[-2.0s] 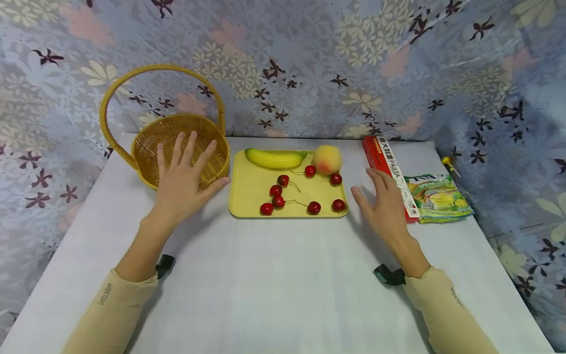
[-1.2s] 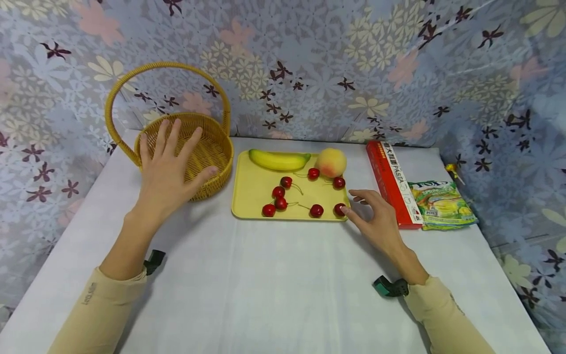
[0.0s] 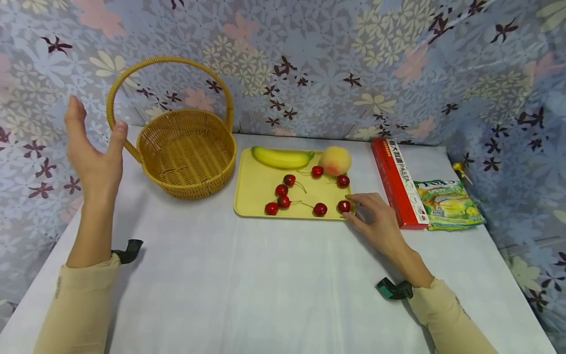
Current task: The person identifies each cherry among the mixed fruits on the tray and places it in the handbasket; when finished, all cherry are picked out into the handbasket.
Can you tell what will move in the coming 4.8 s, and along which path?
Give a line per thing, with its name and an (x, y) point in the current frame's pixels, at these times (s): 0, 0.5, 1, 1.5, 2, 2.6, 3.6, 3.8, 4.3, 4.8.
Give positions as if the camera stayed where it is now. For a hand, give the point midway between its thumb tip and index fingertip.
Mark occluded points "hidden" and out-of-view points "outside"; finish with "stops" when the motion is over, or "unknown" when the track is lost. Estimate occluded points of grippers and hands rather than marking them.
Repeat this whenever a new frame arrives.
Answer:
red cherry: (344, 206) (344, 206) (342, 209) (341, 207) (329, 181) (264, 151) (180, 174) stops
left hand: (109, 112) (151, 137) (158, 144) (156, 143) (160, 147) stops
right hand: (353, 207) (351, 208) (348, 209) (347, 207) (335, 183) (270, 151) (255, 160) (273, 164) (305, 177) (319, 191)

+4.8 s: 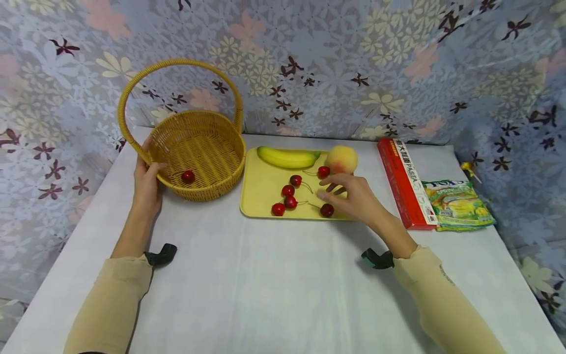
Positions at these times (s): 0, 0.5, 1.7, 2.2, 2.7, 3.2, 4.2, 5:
red cherry: (327, 210) (327, 209) (285, 161) (249, 153) (224, 168) stops
red cherry: (295, 181) (295, 181) (295, 181) (295, 181) (295, 181) (295, 181) (295, 181) (294, 167)
right hand: (326, 192) (332, 209) (290, 162) (253, 154) (238, 156) (276, 161) (302, 181) (301, 168)

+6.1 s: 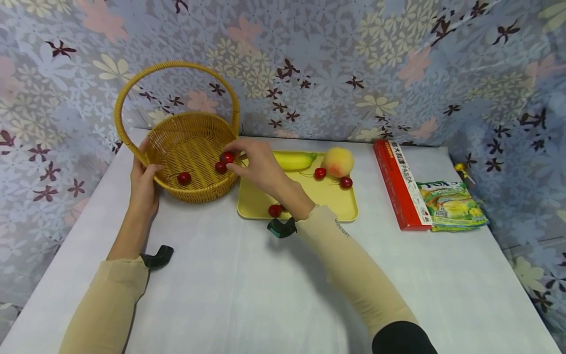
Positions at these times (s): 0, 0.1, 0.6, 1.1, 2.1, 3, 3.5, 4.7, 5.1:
red cherry: (227, 157) (223, 159) (204, 180) stops
red cherry: (285, 193) (285, 193) (285, 193) (285, 193) (284, 188) (273, 161) (243, 148) (225, 172) (225, 172)
right hand: (233, 159) (228, 161) (246, 166) (284, 172) (290, 186) (279, 160) (248, 147) (254, 145) (282, 154)

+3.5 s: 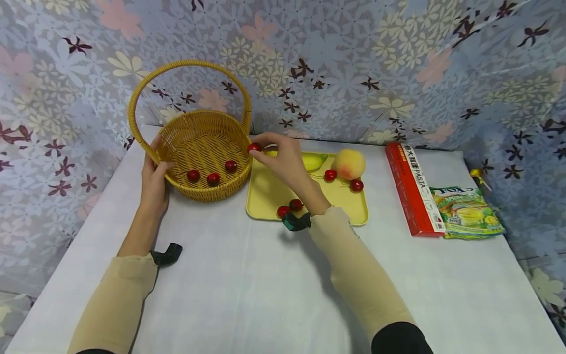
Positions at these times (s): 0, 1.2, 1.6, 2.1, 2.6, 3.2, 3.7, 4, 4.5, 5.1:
red cherry: (254, 148) (235, 172) stops
red cherry: (296, 205) (296, 205) (296, 205) (296, 205) (296, 205) (296, 205) (296, 203) (298, 195) (287, 171) (253, 146)
right hand: (259, 147) (266, 145) (293, 155) (302, 174) (303, 194) (301, 202) (299, 205) (302, 196) (289, 171) (255, 146)

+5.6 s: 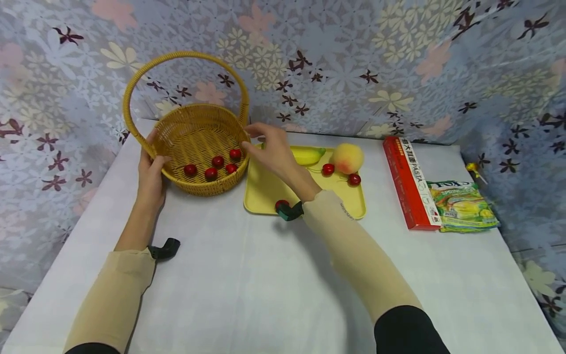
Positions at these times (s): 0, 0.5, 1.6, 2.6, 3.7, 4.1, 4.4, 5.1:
red cherry: (281, 206) (281, 206) (281, 206) (283, 197) (262, 157) (235, 149) (228, 153) (228, 153)
right hand: (252, 138) (278, 153) (283, 194) (284, 199) (264, 159) (238, 151) (245, 140) (306, 158)

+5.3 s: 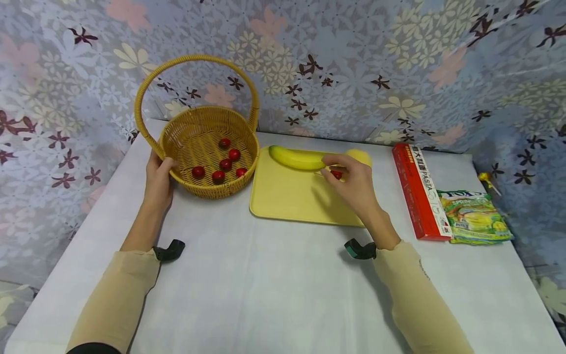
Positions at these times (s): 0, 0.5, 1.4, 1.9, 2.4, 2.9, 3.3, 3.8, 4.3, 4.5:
red cherry: hidden hidden (361, 186) (354, 189) (343, 194) (336, 196) (332, 194) (309, 172) (261, 146) (244, 143)
right hand: (330, 167) (361, 176) (369, 183) (362, 187) (350, 193) (343, 195) (340, 194) (316, 172) (268, 147) (252, 143)

